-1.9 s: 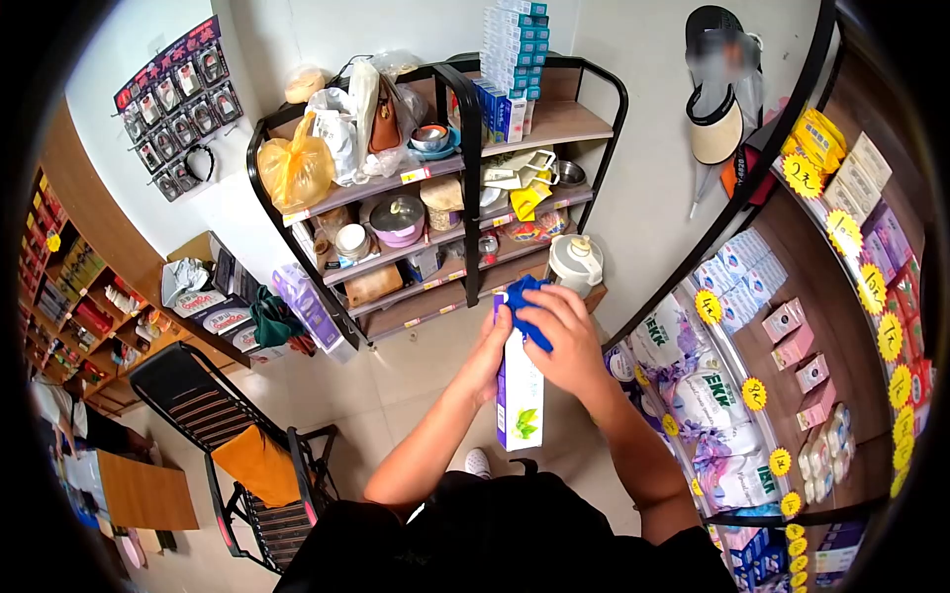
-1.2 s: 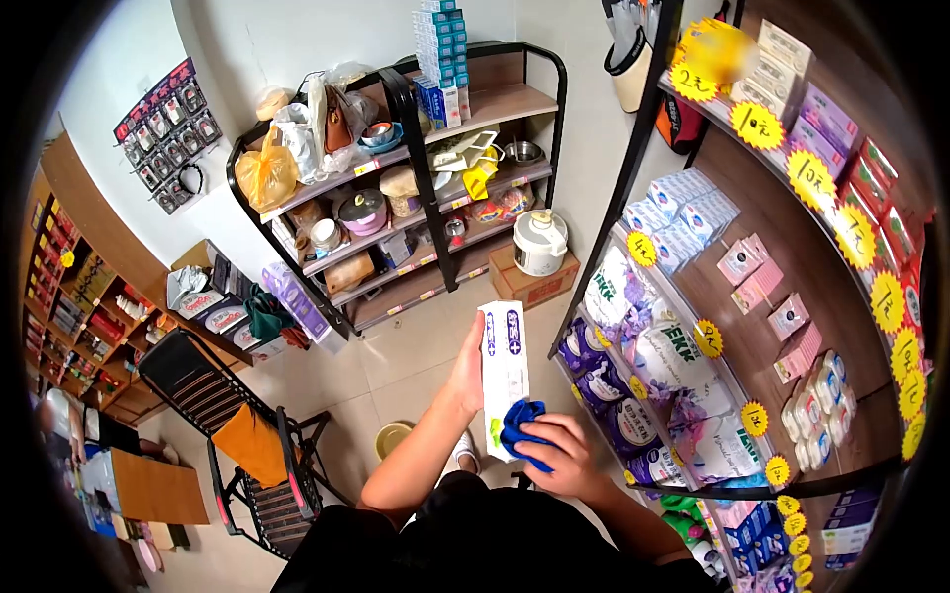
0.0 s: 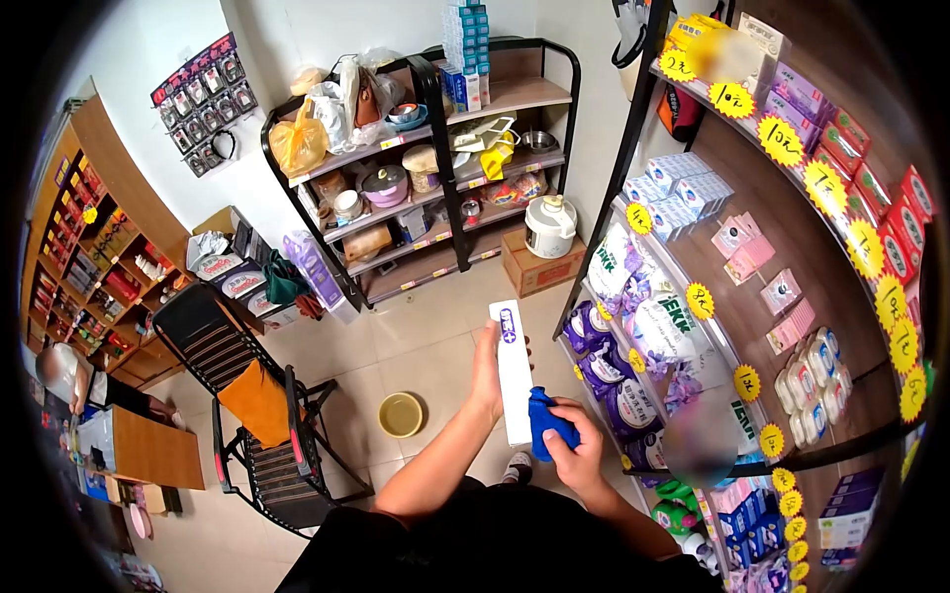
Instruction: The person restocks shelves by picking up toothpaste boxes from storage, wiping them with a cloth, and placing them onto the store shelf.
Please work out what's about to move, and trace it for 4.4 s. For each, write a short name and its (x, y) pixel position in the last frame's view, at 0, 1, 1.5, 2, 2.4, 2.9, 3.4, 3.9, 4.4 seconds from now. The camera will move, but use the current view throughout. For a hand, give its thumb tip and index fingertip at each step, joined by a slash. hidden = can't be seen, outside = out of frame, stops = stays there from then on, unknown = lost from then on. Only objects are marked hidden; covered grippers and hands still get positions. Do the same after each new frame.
purple and white toothpaste box with green leaves: (512, 372) (466, 503) (547, 544) (667, 579) (704, 587) (750, 571) (800, 571) hidden hidden
blue cloth: (549, 424) (465, 442) (578, 537) outside outside outside outside outside (813, 583)
left hand: (488, 324)/(514, 334) (449, 451)/(481, 451) (549, 493)/(579, 506) (673, 544)/(698, 548) (711, 562)/(731, 557) (758, 540)/(772, 547) (820, 537)/(823, 550) (839, 557)/(833, 561) (833, 557)/(846, 540)
right hand: (545, 434)/(550, 412) (469, 463)/(461, 444) (569, 556)/(571, 543) outside outside outside outside outside/(803, 591) (831, 565)/(830, 566)

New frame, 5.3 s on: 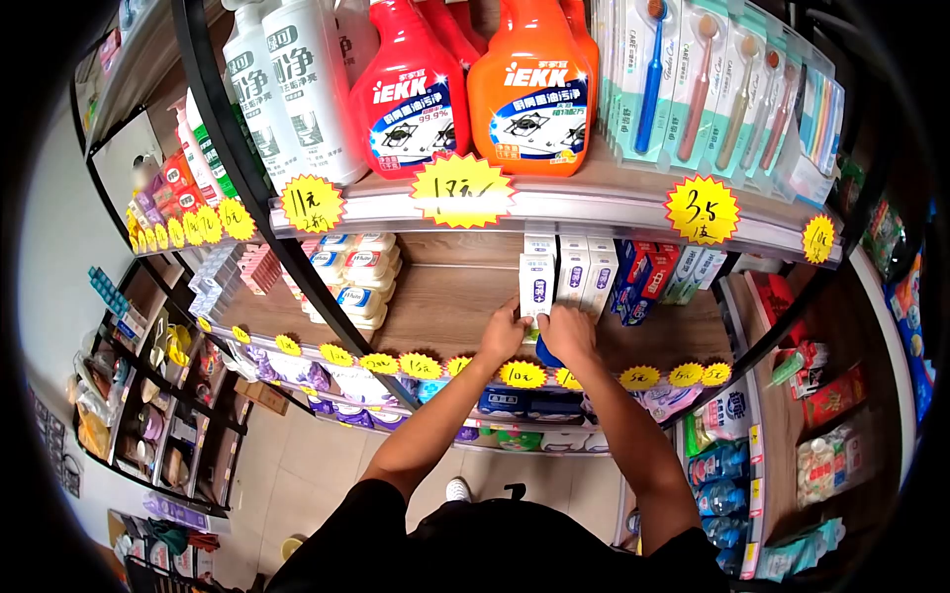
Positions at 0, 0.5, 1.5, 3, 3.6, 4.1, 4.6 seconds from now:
blue cloth: (548, 353) (550, 352) (503, 425) (178, 447) (158, 377) (148, 363) (149, 344)
left hand: (528, 317)/(528, 300) (532, 319)/(526, 296) (474, 409)/(473, 395) (166, 440)/(172, 443) (117, 359)/(122, 358) (89, 290)/(97, 291) (87, 271)/(98, 276)
right hand: (541, 316)/(552, 323) (543, 317)/(555, 323) (513, 389)/(502, 393) (175, 438)/(180, 448) (156, 367)/(158, 375) (146, 354)/(148, 361) (148, 334)/(150, 341)

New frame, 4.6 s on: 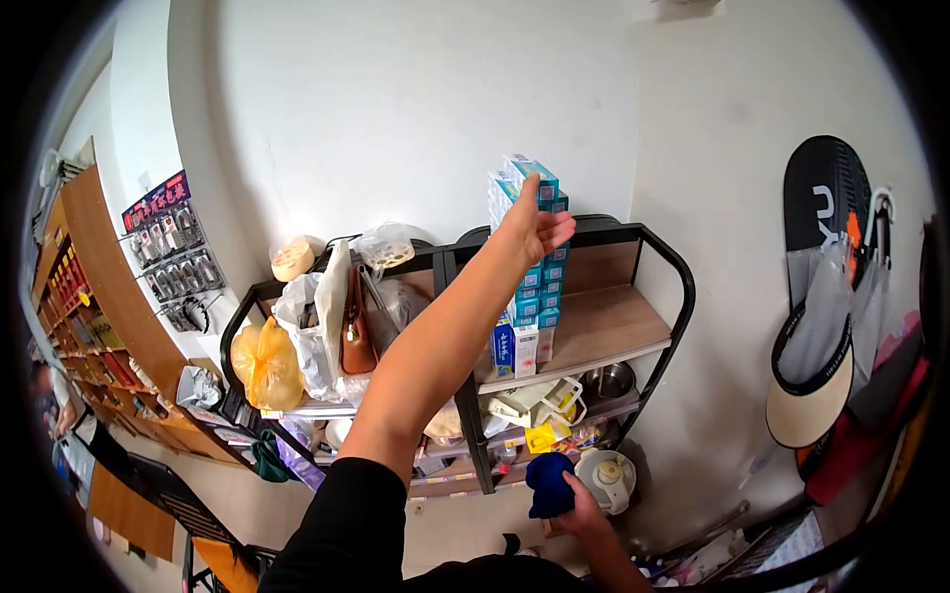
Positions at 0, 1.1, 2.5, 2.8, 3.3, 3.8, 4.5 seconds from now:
blue cloth: (549, 485) (606, 399) hidden hidden hidden hidden hidden
turquoise and white toothpaste box: (531, 176) (574, 322) hidden hidden hidden hidden hidden
left hand: (534, 175)/(550, 214) (548, 403)/(558, 388) unknown
right hand: (566, 473)/(551, 470) (618, 408)/(622, 383) unknown

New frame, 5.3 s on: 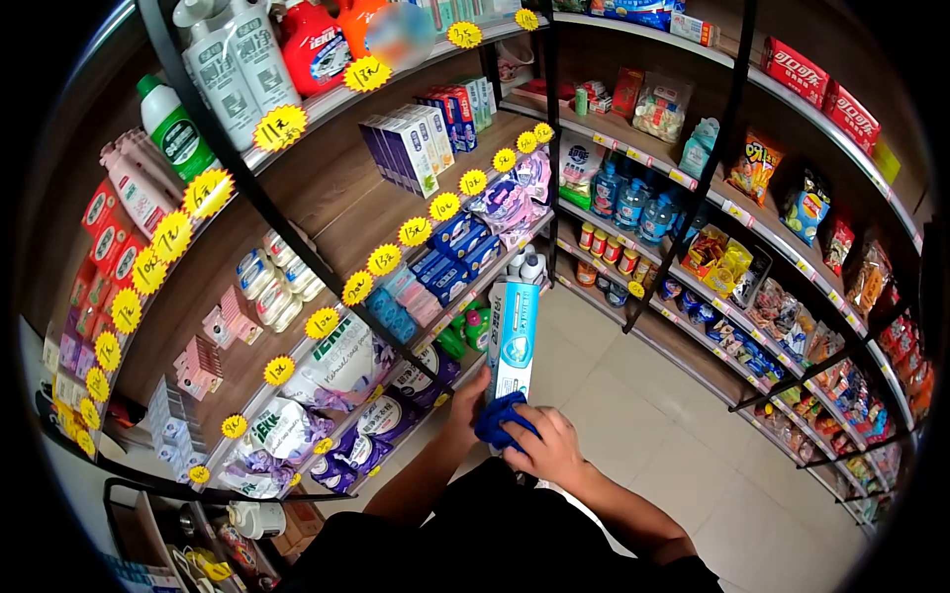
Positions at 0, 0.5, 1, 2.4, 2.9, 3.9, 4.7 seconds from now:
blue cloth: (503, 421) (503, 228) (489, 296) (545, 285) (504, 197) (572, 262) (531, 244)
turquoise and white toothpaste box: (512, 353) (499, 299) (460, 257) (512, 270) (525, 276) (513, 266) (510, 208)
left hand: (479, 367)/(515, 366) (480, 300)/(501, 289) (446, 264)/(464, 260) (494, 270)/(507, 260) (510, 274)/(520, 265) (492, 266)/(502, 257) (443, 176)/(422, 175)
right hand: (509, 444)/(507, 425) (508, 248)/(511, 224) (498, 317)/(490, 292) (561, 297)/(550, 280) (516, 202)/(512, 187) (549, 247)/(531, 254) (516, 235)/(514, 231)

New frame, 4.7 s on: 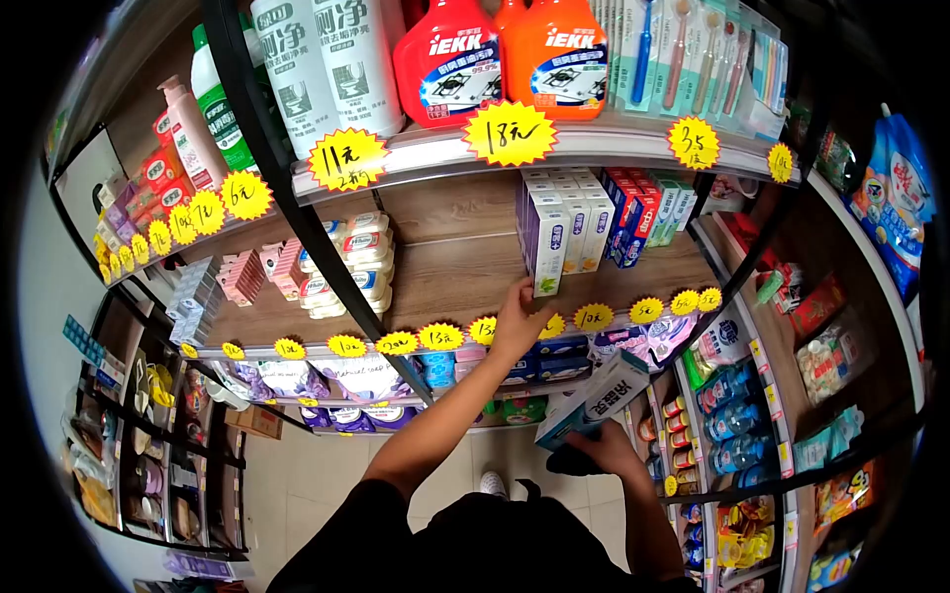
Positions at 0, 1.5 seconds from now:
purple and white toothpaste box with green leaves: (548, 252) (464, 219)
blue cloth: (574, 457) (605, 387)
turquoise and white toothpaste box: (592, 400) (604, 332)
left hand: (555, 308)/(536, 283) (487, 221)/(461, 218)
right hand: (568, 439)/(575, 425) (594, 368)/(595, 360)

